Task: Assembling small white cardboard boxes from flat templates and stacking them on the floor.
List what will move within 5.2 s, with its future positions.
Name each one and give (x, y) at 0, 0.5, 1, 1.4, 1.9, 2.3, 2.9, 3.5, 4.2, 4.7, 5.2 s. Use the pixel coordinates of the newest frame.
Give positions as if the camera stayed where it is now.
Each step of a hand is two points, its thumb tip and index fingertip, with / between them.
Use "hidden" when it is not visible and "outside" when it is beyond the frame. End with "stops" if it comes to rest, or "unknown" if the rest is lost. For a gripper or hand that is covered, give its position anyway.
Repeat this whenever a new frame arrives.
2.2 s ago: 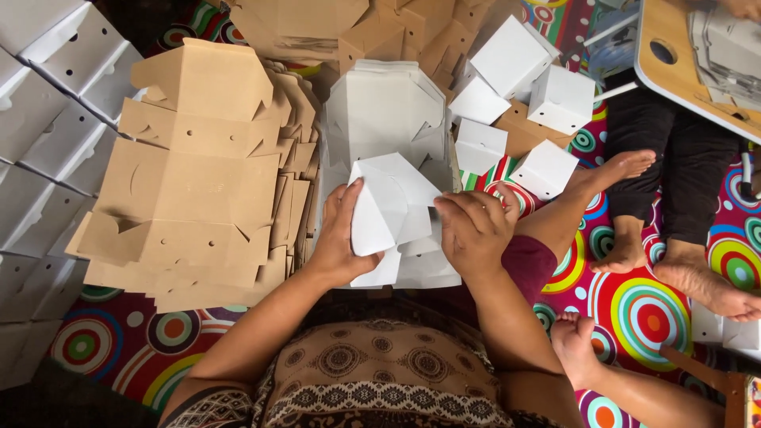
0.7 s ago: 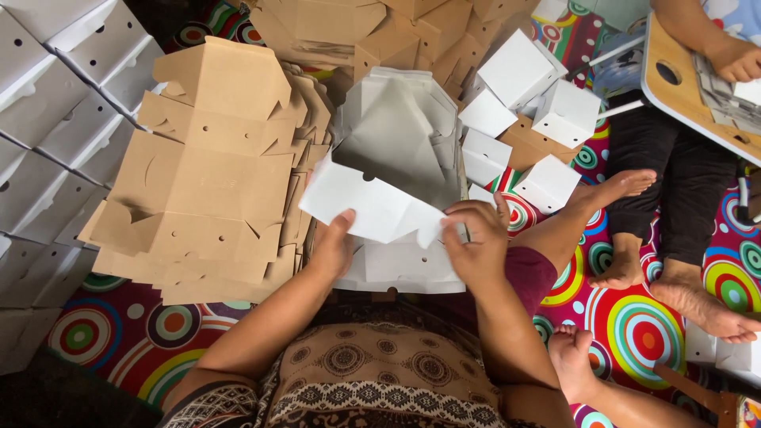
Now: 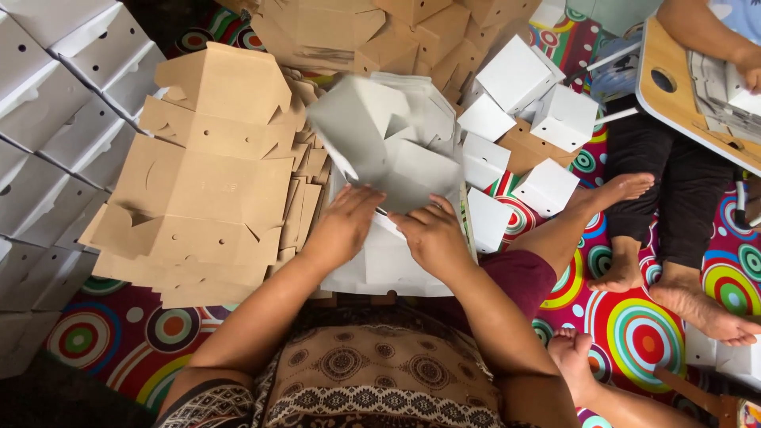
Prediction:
white cardboard box: (386, 155) (392, 153) (436, 146) (457, 150) (390, 105) stops
white cardboard box: (487, 220) (487, 220) (487, 220) (487, 220) (499, 207) (560, 179) (409, 190) (411, 187) (417, 192) (404, 204) (401, 185)
left hand: (375, 212)/(385, 194) (359, 187)/(362, 187) (343, 117)/(340, 94) (363, 117)/(360, 95) (389, 280)/(399, 247) (421, 251)/(409, 183) (385, 206)/(378, 181) (402, 247)/(357, 153) (401, 250)/(371, 167) (404, 249)/(378, 165) (351, 174)/(362, 174)
right hand: (400, 223)/(393, 220) (445, 210)/(443, 211) (379, 262)/(375, 260) (455, 222)/(451, 215) (474, 214)/(510, 203) (558, 208)/(664, 167) (475, 206)/(469, 199) (449, 214)/(444, 210) (447, 206)/(451, 191) (448, 228)/(437, 223) (415, 230)/(425, 220)

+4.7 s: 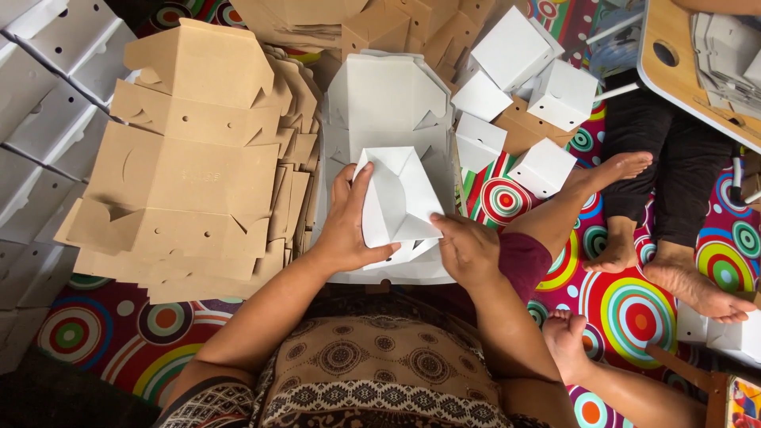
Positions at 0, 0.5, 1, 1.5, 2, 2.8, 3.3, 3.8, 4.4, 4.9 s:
white cardboard box: (398, 200) (395, 178) (383, 162) (361, 155) (395, 139) (403, 156) (411, 152) (378, 267) stops
white cardboard box: hidden hidden hidden (494, 171) (494, 171) (494, 171) (494, 171) (493, 165) (529, 142) (381, 207)
left hand: (400, 245)/(370, 160) (342, 169)/(354, 167) (316, 174)/(341, 171) (359, 201)/(322, 157) (389, 212)/(397, 185) (329, 146)/(326, 152) (321, 116)/(319, 87) (406, 258)/(404, 213) (419, 236)/(392, 158) (386, 252)/(347, 165)
right hand: (445, 223)/(434, 218) (411, 225)/(421, 215) (419, 224)/(419, 203) (438, 202)/(441, 191) (405, 206)/(394, 197) (489, 211)/(489, 211) (344, 268)/(331, 259) (487, 166)/(508, 130) (509, 164)/(566, 157) (421, 237)/(414, 217)

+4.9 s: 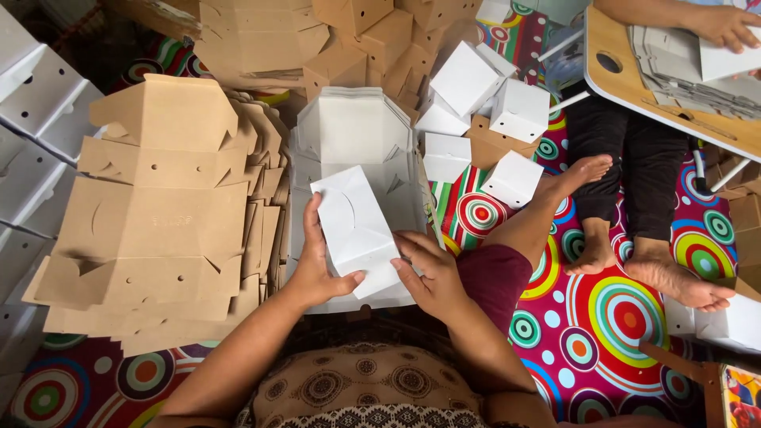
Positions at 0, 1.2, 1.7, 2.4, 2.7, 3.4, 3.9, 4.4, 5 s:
white cardboard box: (357, 232) (387, 250) (347, 204) (343, 210) (333, 201) (356, 163) (328, 184) (347, 177) (381, 170)
left hand: (364, 276)/(320, 195) (309, 228)/(336, 207) (257, 209)/(305, 200) (283, 235)/(307, 211) (288, 242)/(278, 205) (359, 248)/(359, 230) (338, 214)/(347, 210) (353, 232)/(358, 236) (305, 155)/(298, 155)
right hand: (395, 257)/(386, 239) (485, 197)/(479, 195) (408, 239)/(408, 242) (369, 247)/(381, 219) (370, 253)/(373, 251) (366, 214)/(364, 218) (388, 222)/(385, 226) (389, 224)/(387, 227) (409, 256)/(405, 245)

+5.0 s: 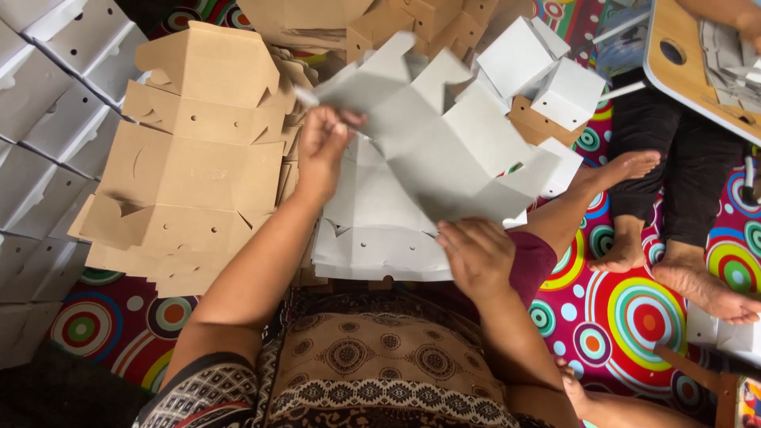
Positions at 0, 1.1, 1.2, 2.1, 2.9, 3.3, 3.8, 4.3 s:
white cardboard box: (434, 143) (390, 247) stops
white cardboard box: (515, 219) (535, 178) (570, 149) (405, 190) (408, 216) (400, 181) (409, 157) (385, 153)
left hand: (344, 123)/(337, 123) (411, 267)/(410, 219) (422, 253)/(412, 182) (378, 222)/(379, 154) (409, 249)/(388, 139) (402, 226)/(345, 140) (341, 170)/(366, 167) (326, 168)/(352, 169)
right hand: (441, 237)/(438, 226) (516, 199)/(558, 186) (549, 160)/(675, 149) (443, 194)/(424, 196) (442, 210)/(430, 207) (436, 211)/(432, 216) (420, 206)/(420, 214) (421, 231)/(427, 218)

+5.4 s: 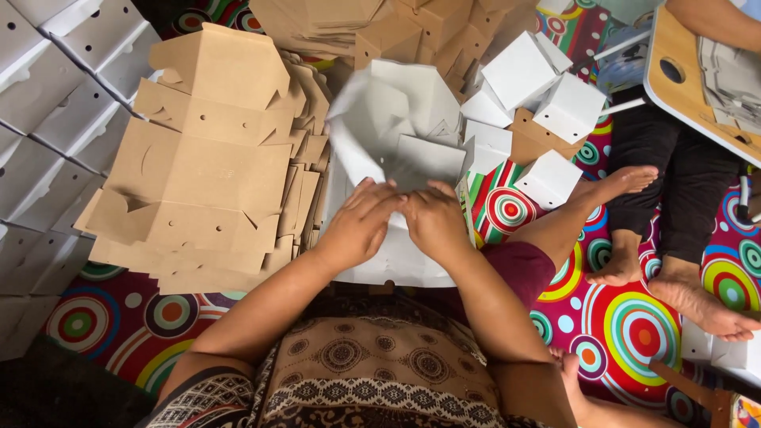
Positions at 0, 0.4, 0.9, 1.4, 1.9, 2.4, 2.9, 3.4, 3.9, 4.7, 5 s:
white cardboard box: (392, 143) (383, 154) (405, 158) (406, 144) (379, 103) stops
white cardboard box: hidden hidden hidden (562, 174) (533, 163) (560, 143) (401, 201) (385, 206) (395, 215) (411, 217) (402, 191)
left hand: (388, 216)/(406, 198) (375, 194)/(375, 197) (378, 154)/(381, 161) (324, 103)/(322, 80) (420, 238)/(424, 196) (415, 238)/(423, 186) (310, 234)/(377, 165) (370, 230)/(357, 162) (392, 253)/(387, 194) (337, 189)/(363, 181) (330, 179)/(353, 179)
right hand: (401, 199)/(407, 207) (449, 190)/(448, 191) (453, 215)/(457, 215) (338, 280)/(328, 263) (508, 158)/(543, 135) (566, 169)/(594, 172) (456, 221)/(424, 217) (432, 222)/(423, 218) (440, 208)/(430, 207) (497, 199)/(517, 188) (409, 238)/(417, 245)

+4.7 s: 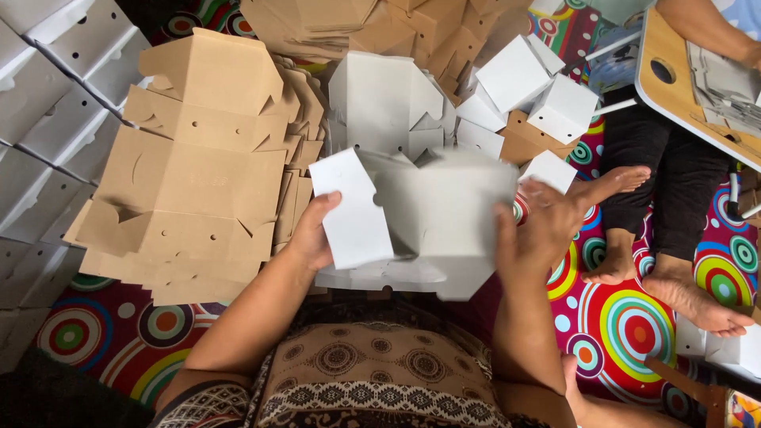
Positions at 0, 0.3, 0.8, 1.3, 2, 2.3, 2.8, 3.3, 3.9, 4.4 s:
white cardboard box: (410, 220) (401, 195) (381, 176) (370, 177) (383, 153) (375, 156) (411, 181) (405, 188) (385, 177) (392, 174)
left hand: (336, 193)/(361, 185) (329, 183)/(351, 183) (320, 209)/(328, 182) (342, 219)/(303, 176) (372, 206)/(390, 186) (363, 190)/(368, 190) (375, 138)/(380, 144) (380, 183)/(387, 189) (342, 134)/(352, 125) (385, 279)/(395, 235)
right hand: (495, 201)/(515, 190) (409, 241)/(416, 248) (416, 232)/(423, 239) (440, 226)/(442, 231) (400, 215)/(401, 217) (444, 204)/(441, 202) (465, 278)/(474, 282) (424, 258)/(421, 247) (343, 277)/(329, 261) (479, 156)/(507, 159)

